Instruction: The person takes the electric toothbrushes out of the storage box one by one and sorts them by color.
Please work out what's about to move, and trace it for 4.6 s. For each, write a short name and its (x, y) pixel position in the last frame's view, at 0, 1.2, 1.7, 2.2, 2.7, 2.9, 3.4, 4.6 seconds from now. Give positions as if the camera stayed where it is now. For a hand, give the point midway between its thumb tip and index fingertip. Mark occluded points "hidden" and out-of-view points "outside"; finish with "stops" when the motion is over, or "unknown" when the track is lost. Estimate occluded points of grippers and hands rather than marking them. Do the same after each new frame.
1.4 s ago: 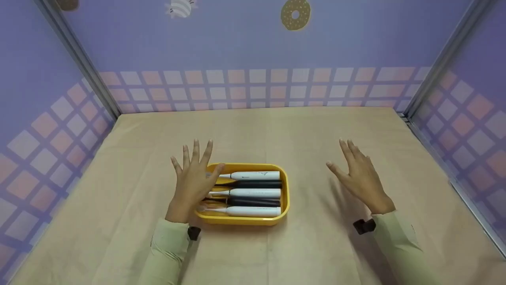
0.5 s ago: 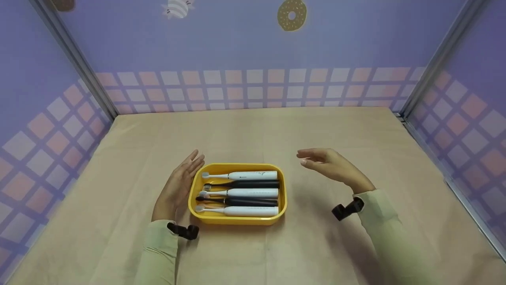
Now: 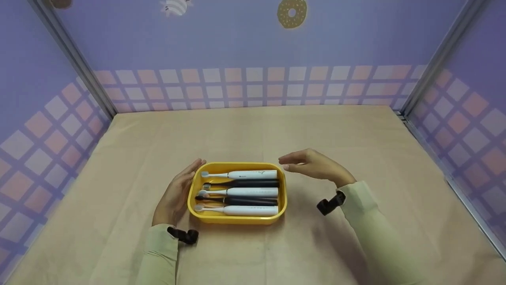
right hand: (279, 162) (255, 168) (255, 172) (257, 174) stops

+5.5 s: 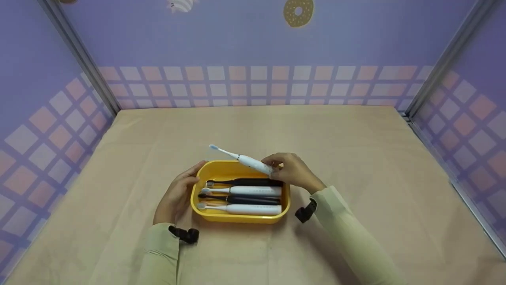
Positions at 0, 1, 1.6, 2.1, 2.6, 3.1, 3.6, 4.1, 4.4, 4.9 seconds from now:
white electric toothbrush: (247, 161) (268, 138) (286, 134) (297, 134) (296, 138) (291, 140) stops
right hand: (262, 167) (273, 152) (285, 147) (291, 147) (290, 149) (287, 151) (286, 152) (285, 153) (285, 153) (288, 150)

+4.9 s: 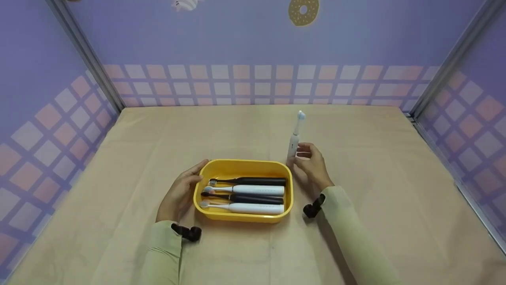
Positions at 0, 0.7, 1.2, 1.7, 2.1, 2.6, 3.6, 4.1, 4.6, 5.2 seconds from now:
right hand: (291, 149) (299, 146) (296, 148) (285, 151) (275, 157) (263, 166) (255, 183) (253, 185) (257, 187) (258, 187)

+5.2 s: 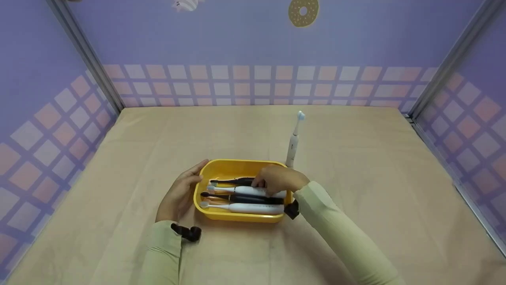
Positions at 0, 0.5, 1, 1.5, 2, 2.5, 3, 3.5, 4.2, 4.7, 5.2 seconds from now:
pale blue-white electric toothbrush: (248, 191) (248, 191) (248, 191) (249, 191) (249, 191) (247, 184) (246, 174) (249, 163) (261, 150) (276, 140) (291, 136)
right hand: (258, 187) (258, 187) (259, 187) (262, 189) (265, 189) (259, 185) (260, 175) (258, 167) (266, 158) (278, 149) (288, 145)

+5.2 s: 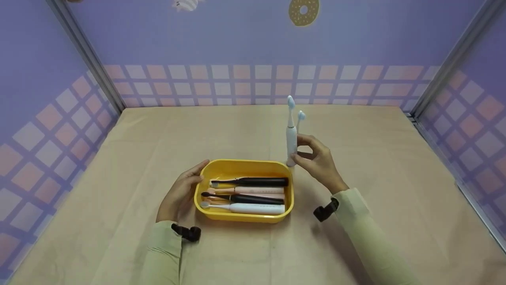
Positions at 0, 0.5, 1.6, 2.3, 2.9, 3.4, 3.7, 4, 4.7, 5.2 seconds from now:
pale blue-white electric toothbrush: (292, 135) (305, 131) (310, 132) (308, 137) (305, 138) stops
right hand: (289, 144) (302, 140) (306, 139) (303, 143) (301, 145) (299, 147) (299, 147) (299, 148) (307, 147) (312, 145)

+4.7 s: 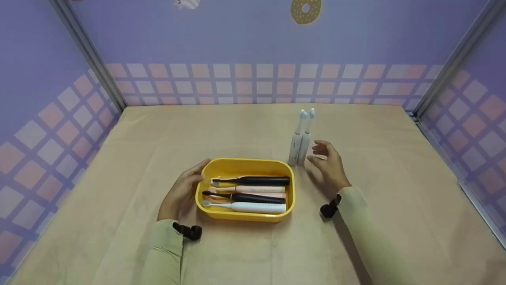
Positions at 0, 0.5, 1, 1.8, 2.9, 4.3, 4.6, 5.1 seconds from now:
right hand: (309, 147) (313, 144) (311, 141) (284, 149) (260, 167) (259, 177) stops

